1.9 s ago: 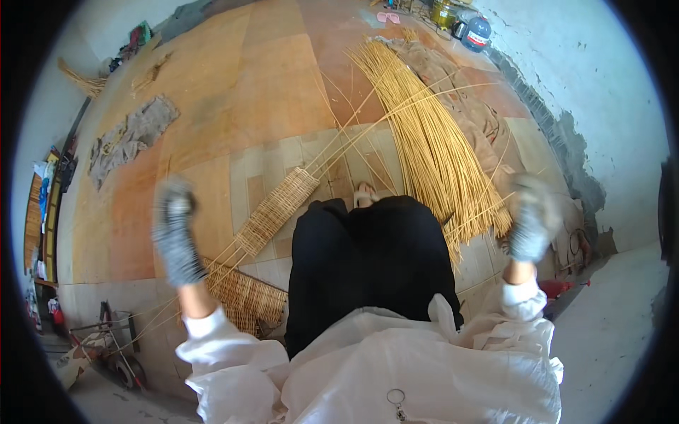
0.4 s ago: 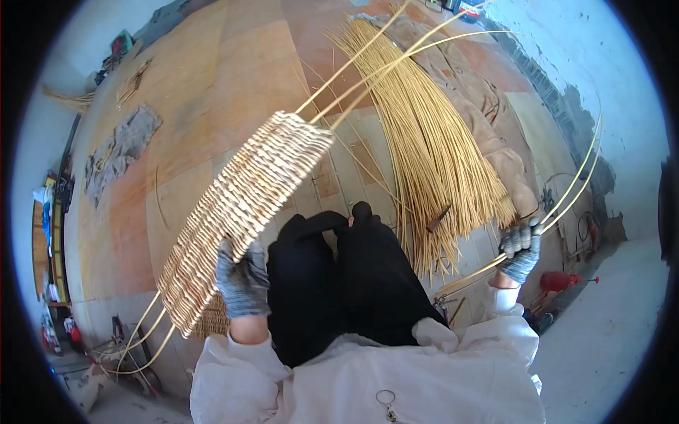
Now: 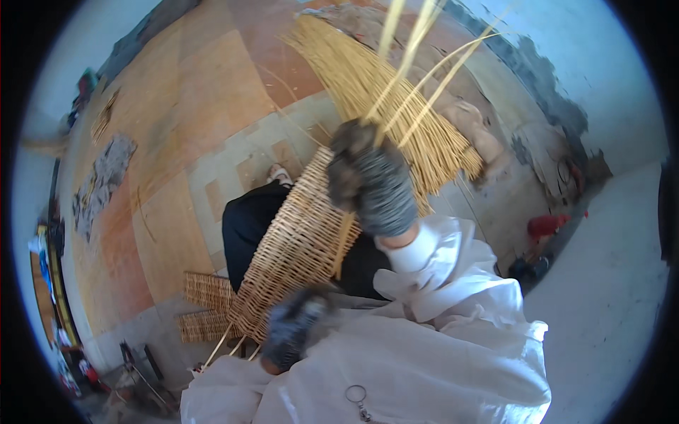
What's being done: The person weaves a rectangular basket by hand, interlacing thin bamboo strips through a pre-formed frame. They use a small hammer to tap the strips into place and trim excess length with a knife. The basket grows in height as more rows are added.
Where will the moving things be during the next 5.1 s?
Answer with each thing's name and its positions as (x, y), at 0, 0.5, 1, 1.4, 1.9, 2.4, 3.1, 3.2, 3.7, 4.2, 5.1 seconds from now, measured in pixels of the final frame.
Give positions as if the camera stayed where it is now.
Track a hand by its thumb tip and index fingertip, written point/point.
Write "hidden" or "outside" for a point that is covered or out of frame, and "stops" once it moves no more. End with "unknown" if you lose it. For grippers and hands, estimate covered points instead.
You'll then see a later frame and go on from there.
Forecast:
woven rectangular wicker panel: (292, 254) (298, 249) (275, 239) (280, 251) (286, 256) (276, 261) (277, 256) (276, 255) (273, 256) (280, 256) (285, 258)
wooden-handled knife: (396, 182) (396, 182) (393, 178) (387, 186) (377, 201) (368, 206) (356, 227) (355, 224) (357, 210) (353, 208) (350, 208)
thin bamboo strip: (398, 79) (348, 104) (325, 95) (312, 98) (283, 93) (284, 125) (282, 136) (282, 136) (282, 135) (284, 135) (285, 141)
thin bamboo strip: (430, 104) (345, 103) (327, 96) (308, 98) (279, 93) (281, 125) (279, 136) (279, 136) (280, 135) (282, 135) (282, 142)
left hand: (350, 297)/(345, 272) (329, 177)/(344, 156) (311, 208)/(320, 164) (305, 200)/(306, 169) (301, 207)/(299, 174) (298, 223)/(297, 178) (294, 220)/(298, 173) (294, 218)/(298, 173) (295, 222)/(299, 171) (298, 218)/(301, 170) (303, 219)/(305, 171)
right hand: (365, 143)/(344, 150) (338, 204)/(338, 193) (375, 189)/(382, 183) (382, 192)/(382, 190) (382, 216)/(377, 211) (377, 214)/(368, 212) (365, 230)/(355, 213) (362, 226)/(352, 208) (366, 209)/(350, 196) (357, 205)/(345, 191) (360, 203)/(342, 195)

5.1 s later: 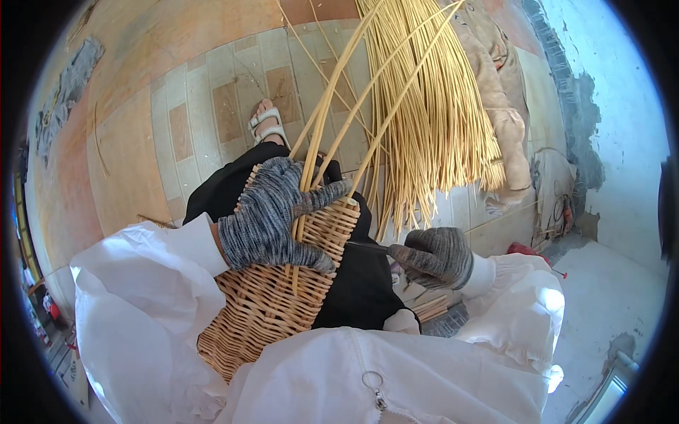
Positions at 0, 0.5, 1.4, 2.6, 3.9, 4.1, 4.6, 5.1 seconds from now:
woven rectangular wicker panel: (278, 281) (283, 284) (296, 327) (290, 281) (303, 275) (298, 268) (288, 279) (289, 276)
wooden-handled knife: (384, 250) (393, 250) (419, 281) (403, 239) (409, 258) (450, 262) (382, 311) (377, 306)
thin bamboo strip: (321, 122) (328, 114) (447, 148) (510, 293) (495, 315) (492, 309) (473, 296) (472, 292)
thin bamboo strip: (316, 122) (323, 113) (441, 146) (393, 91) (386, 107) (375, 102) (365, 118) (365, 120)
left hand: (324, 274)/(342, 188) (327, 266)/(343, 183) (354, 285)/(360, 222) (331, 247)/(347, 175) (338, 227)/(355, 184) (328, 223)/(344, 176) (321, 254)/(342, 174) (326, 251)/(348, 175)
right hand: (404, 260)/(389, 251) (401, 270)/(383, 242) (389, 205)/(369, 182) (468, 274)/(461, 266) (405, 282)/(406, 275) (459, 272)/(471, 264) (396, 336)/(388, 299) (386, 332)/(377, 297)

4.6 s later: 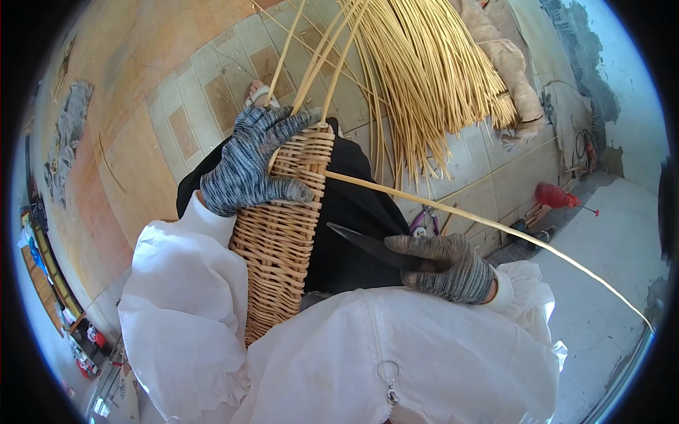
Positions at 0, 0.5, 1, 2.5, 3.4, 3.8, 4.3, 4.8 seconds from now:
woven rectangular wicker panel: (278, 228) (278, 224) (279, 224) (277, 220) (259, 245) (284, 225) (283, 216) (283, 217)
wooden-handled knife: (387, 252) (381, 248) (384, 249) (374, 231) (372, 185) (397, 194) (399, 191) (396, 186)
thin bamboo strip: (488, 223) (485, 217) (489, 220) (499, 209) (555, 183) (534, 201) (531, 201) (539, 191)
thin bamboo strip: (321, 53) (321, 55) (326, 54) (343, 54) outside (522, 280) (512, 281) (516, 289)
left hand: (309, 197)/(314, 112) (314, 192)/(319, 112) (313, 191)/(318, 114) (319, 193)/(327, 113) (308, 141)/(324, 87) (323, 214)/(310, 107) (323, 213)/(315, 115) (322, 202)/(310, 110)
right hand: (407, 281)/(392, 238) (396, 277)/(381, 238) (399, 277)/(388, 235) (388, 250)/(363, 218) (385, 188)/(377, 106) (471, 248)/(447, 235) (445, 243)/(424, 223) (422, 230)/(410, 217)

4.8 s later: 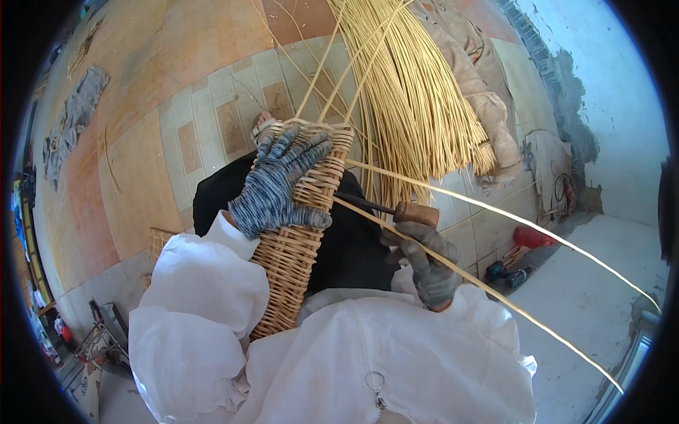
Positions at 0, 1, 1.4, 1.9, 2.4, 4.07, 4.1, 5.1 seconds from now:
woven rectangular wicker panel: (292, 226) (285, 215) (282, 211) (296, 205) (296, 204) (296, 204) stops
wooden-handled knife: (388, 210) (421, 248) (432, 260) (377, 243) (377, 245) (382, 244) (382, 246) (381, 223)
thin bamboo strip: (504, 213) (503, 194) (502, 187) (478, 179) (477, 180) (478, 183) (479, 183) (472, 161)
thin bamboo strip: (488, 289) (527, 227) (498, 225) (473, 224) (472, 221) (473, 224) (474, 225) (467, 183)
right hand: (408, 241)/(398, 232) (539, 246)/(464, 263) (427, 259)/(419, 240) (390, 277)/(383, 235) (388, 273)/(378, 238) (397, 271)/(388, 240) (397, 272)/(387, 241) (402, 243)/(378, 216)

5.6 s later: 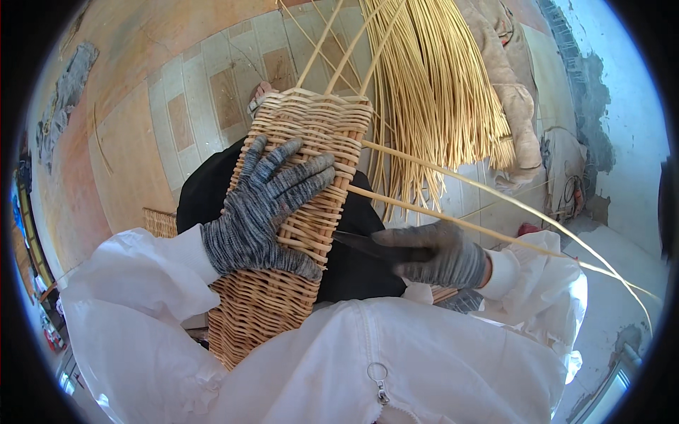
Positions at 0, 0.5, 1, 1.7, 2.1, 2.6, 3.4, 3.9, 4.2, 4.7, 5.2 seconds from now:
woven rectangular wicker panel: (281, 225) (286, 234) (286, 225) (299, 145) (298, 163) (265, 224) (281, 248) (269, 299) (283, 216) (291, 229) (291, 237)
wooden-handled knife: (384, 250) (383, 264) (386, 238) (400, 227) (401, 235) (383, 197) (415, 223) (404, 300) (394, 228) (406, 244) (413, 221)
thin bamboo strip: (509, 199) (521, 222) (540, 204) (488, 188) (512, 193) (564, 186) (428, 137) (438, 201) (481, 193) (524, 244) (569, 211)
thin bamboo strip: (504, 238) (511, 262) (528, 235) (488, 222) (505, 230) (551, 208) (514, 218) (426, 263) (424, 199) (502, 271) (545, 234)
small bunch of bamboo strips: hidden hidden hidden (410, 46) (397, 47) (529, 195) (627, 180) (171, 21) (256, 37) (414, 50) (408, 121)
thin bamboo strip: hidden hidden hidden hidden hidden hidden hidden outside (567, 287) (512, 317) (518, 312)
left hand: (313, 277)/(330, 173) (314, 281)/(335, 183) (336, 256)/(330, 157) (343, 214)/(329, 134) (346, 215)/(332, 133) (322, 191)/(315, 114) (206, 121)/(249, 80) (272, 223)/(292, 198) (296, 160)/(293, 140) (332, 193)/(358, 132) (343, 240)/(340, 141)
right hand: (399, 265)/(375, 237) (393, 274)/(364, 235) (400, 261)/(379, 208) (364, 140)/(378, 131) (367, 139)/(378, 131) (426, 195)/(426, 194) unknown

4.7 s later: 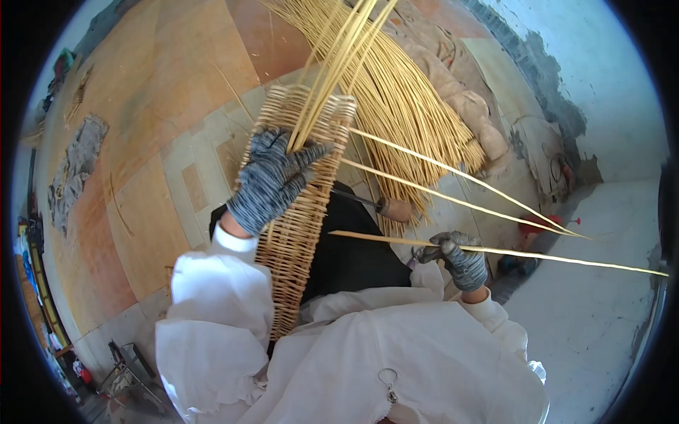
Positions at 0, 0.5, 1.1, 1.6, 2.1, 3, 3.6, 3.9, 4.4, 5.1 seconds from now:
woven rectangular wicker panel: (292, 207) (294, 224) (296, 198) (295, 184) (304, 191) (300, 203) (299, 200) (297, 195) (292, 192) (303, 200)
wooden-handled knife: (373, 204) (380, 195) (376, 199) (371, 182) (373, 192) (372, 192) (362, 185) (359, 184) (359, 182) (374, 187)
thin bamboo strip: (462, 174) (493, 140) (439, 138) (418, 123) (444, 125) (444, 126) (441, 128) (441, 128) (461, 131) (460, 136)
thin bamboo strip: (456, 201) (484, 166) (445, 168) (427, 150) (452, 147) (447, 152) (445, 153) (448, 150) (466, 156) (463, 160)
small bunch of bamboo strips: (327, 79) (324, 102) (318, 116) (315, 124) (315, 119) (308, 126) (309, 127) (310, 124) (330, 119) (299, 121)
thin bamboo strip: (499, 251) (499, 240) (425, 239) (454, 206) (452, 205) (460, 217) (463, 206) (471, 219) (469, 204) (489, 228)
left hand: (315, 179)/(321, 136) (331, 218)/(317, 155) (331, 223)/(323, 160) (334, 213)/(323, 153) (336, 212)/(327, 151) (330, 212)/(322, 151) (330, 215)/(322, 153) (331, 213)/(321, 155) (335, 205)/(330, 190) (321, 207)/(313, 154)
right hand: (444, 243)/(433, 239) (436, 215)/(422, 218) (521, 255)/(476, 268) (510, 201)/(477, 218) (401, 208)/(371, 186) (384, 199)/(374, 188) (393, 218)/(378, 205) (399, 221)/(374, 210) (381, 218)/(366, 204) (460, 228)/(458, 218)

